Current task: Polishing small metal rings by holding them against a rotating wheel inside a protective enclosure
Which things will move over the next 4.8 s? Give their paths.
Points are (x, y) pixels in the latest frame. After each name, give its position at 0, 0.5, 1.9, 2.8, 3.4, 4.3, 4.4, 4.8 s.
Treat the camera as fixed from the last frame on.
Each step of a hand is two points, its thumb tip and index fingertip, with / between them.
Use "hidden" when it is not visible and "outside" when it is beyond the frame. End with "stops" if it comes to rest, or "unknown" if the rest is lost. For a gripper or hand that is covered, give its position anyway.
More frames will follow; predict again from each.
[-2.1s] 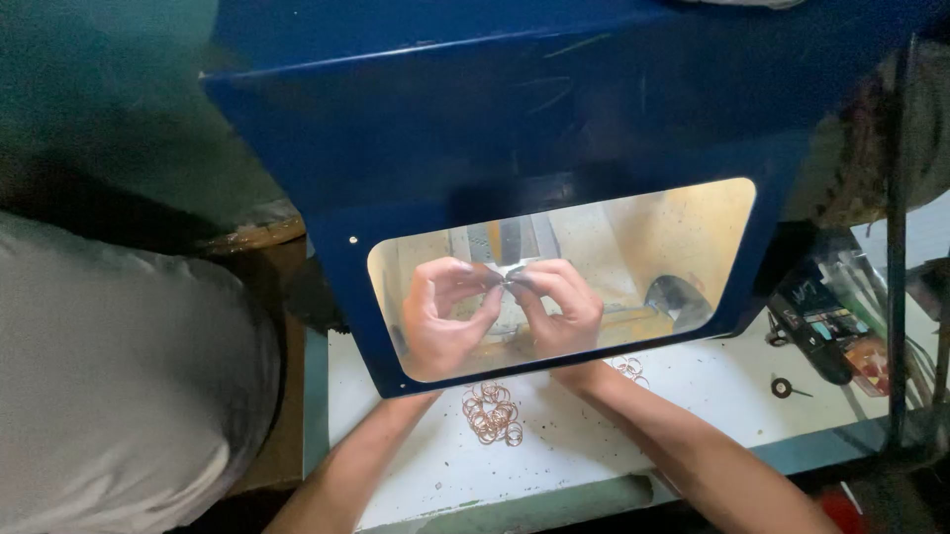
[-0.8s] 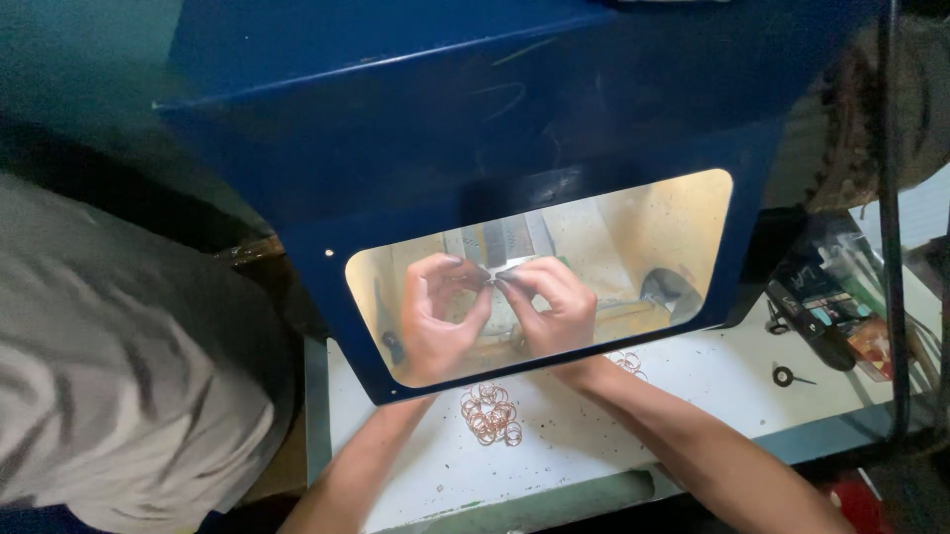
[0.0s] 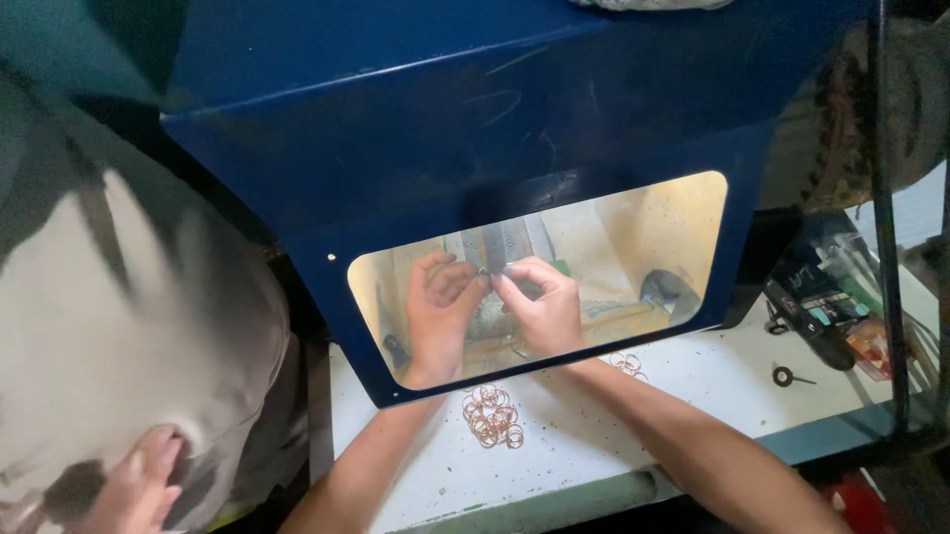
left hand: (485, 280)/(449, 258) (485, 283)/(448, 261) (494, 286)/(466, 270) (489, 275)/(466, 268) (483, 277)/(463, 270) (490, 277)/(497, 279) stops

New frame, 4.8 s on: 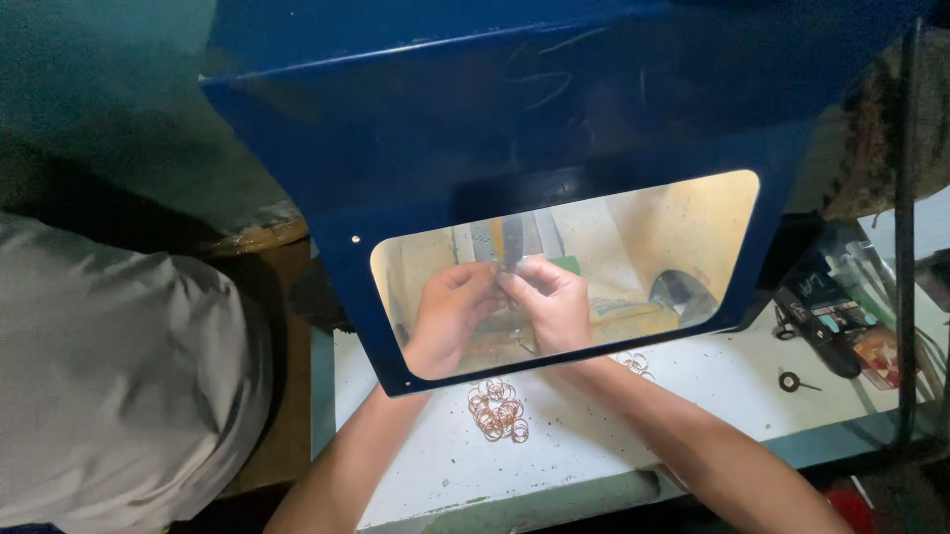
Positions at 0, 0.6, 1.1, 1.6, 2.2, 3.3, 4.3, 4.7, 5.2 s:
left hand: (500, 271)/(507, 270) (516, 292)/(499, 276) (502, 270)/(470, 251) (491, 269)/(462, 252) (497, 271)/(480, 257) (477, 278)/(470, 260) (463, 264)/(465, 258) (501, 282)/(493, 269) (494, 265)/(487, 256)
right hand: (500, 275)/(502, 275) (507, 287)/(508, 289) (514, 273)/(511, 275) (497, 274)/(504, 279) (501, 280)/(505, 279) (573, 331)/(563, 339) (491, 361)/(475, 356) (504, 283)/(507, 262) (502, 281)/(499, 270)

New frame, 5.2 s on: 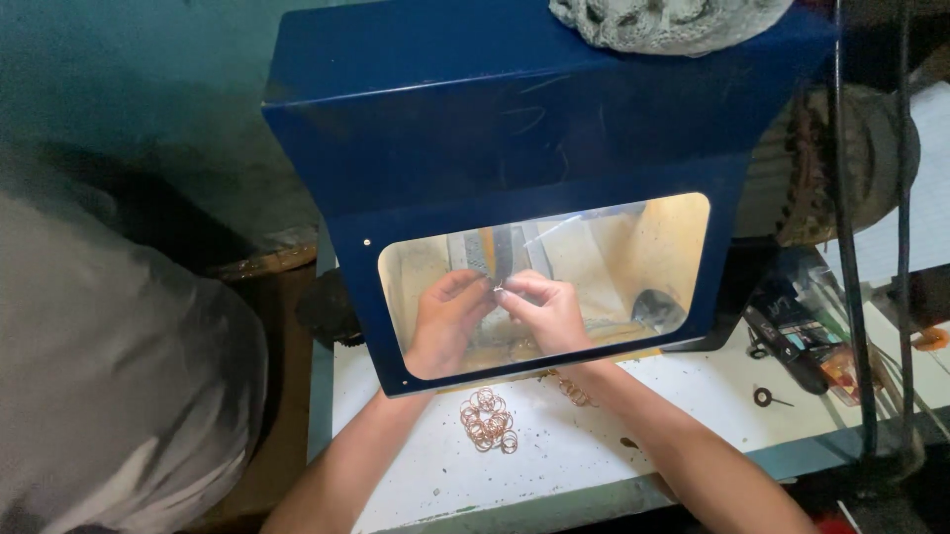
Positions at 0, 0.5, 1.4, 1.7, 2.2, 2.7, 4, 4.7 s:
left hand: (490, 282)/(483, 275) (487, 277)/(483, 271) (494, 302)/(487, 278) (501, 305)/(495, 290) (486, 282)/(486, 280) (486, 282)/(485, 279) (493, 286)/(484, 277) (502, 302)/(492, 283)

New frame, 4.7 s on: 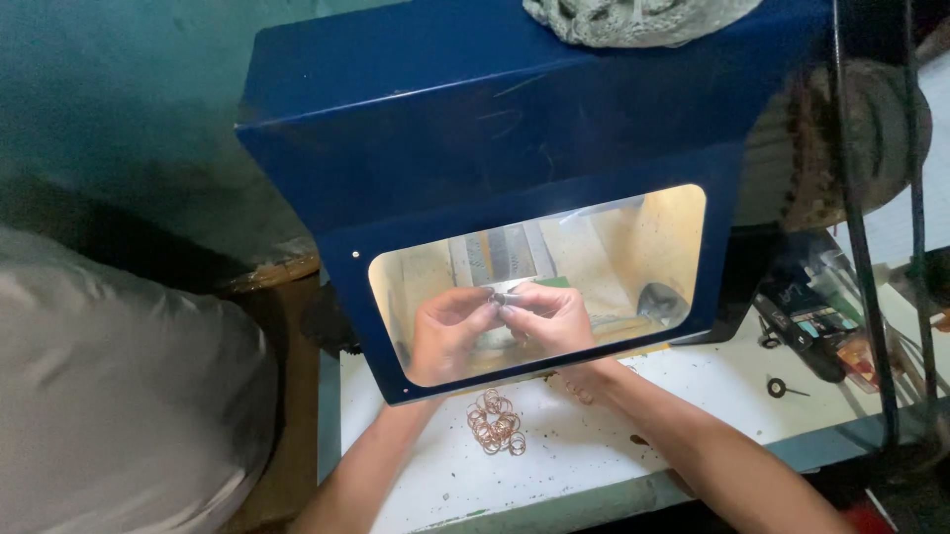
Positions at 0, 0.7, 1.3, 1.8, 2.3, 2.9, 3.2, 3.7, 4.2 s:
right hand: (498, 313)/(498, 307) (500, 293)/(501, 289) (500, 297)/(500, 292) (498, 309)/(497, 306) (506, 307)/(507, 307) (497, 292)/(495, 284) (493, 303)/(494, 288) (503, 291)/(496, 288) (500, 304)/(498, 292)

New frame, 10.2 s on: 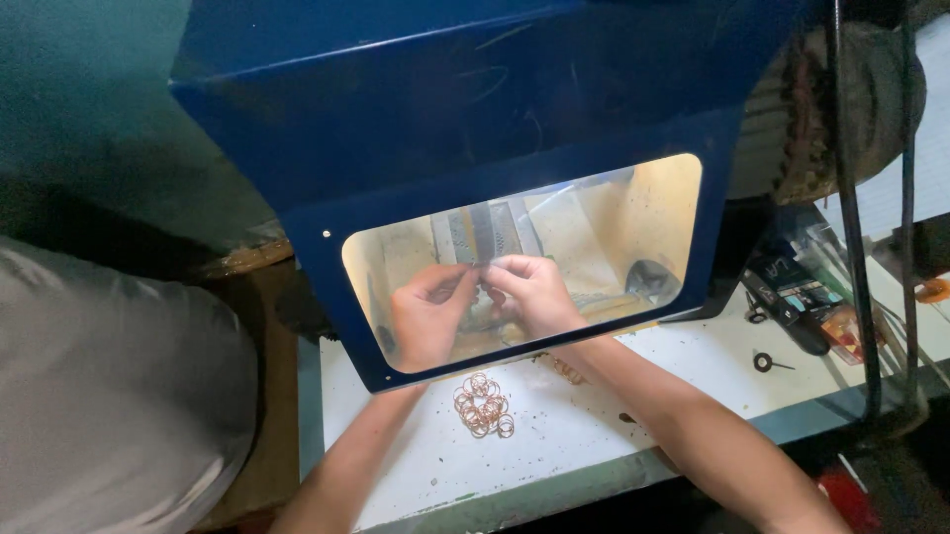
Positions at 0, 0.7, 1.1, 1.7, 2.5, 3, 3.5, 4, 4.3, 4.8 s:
left hand: (476, 271)/(473, 266) (471, 264)/(472, 264) (476, 277)/(470, 275) (480, 283)/(471, 278) (471, 269)/(470, 264) (479, 276)/(459, 262) (468, 265)/(445, 254) (474, 267)/(454, 259) (476, 267)/(457, 260) (479, 264)/(462, 262)

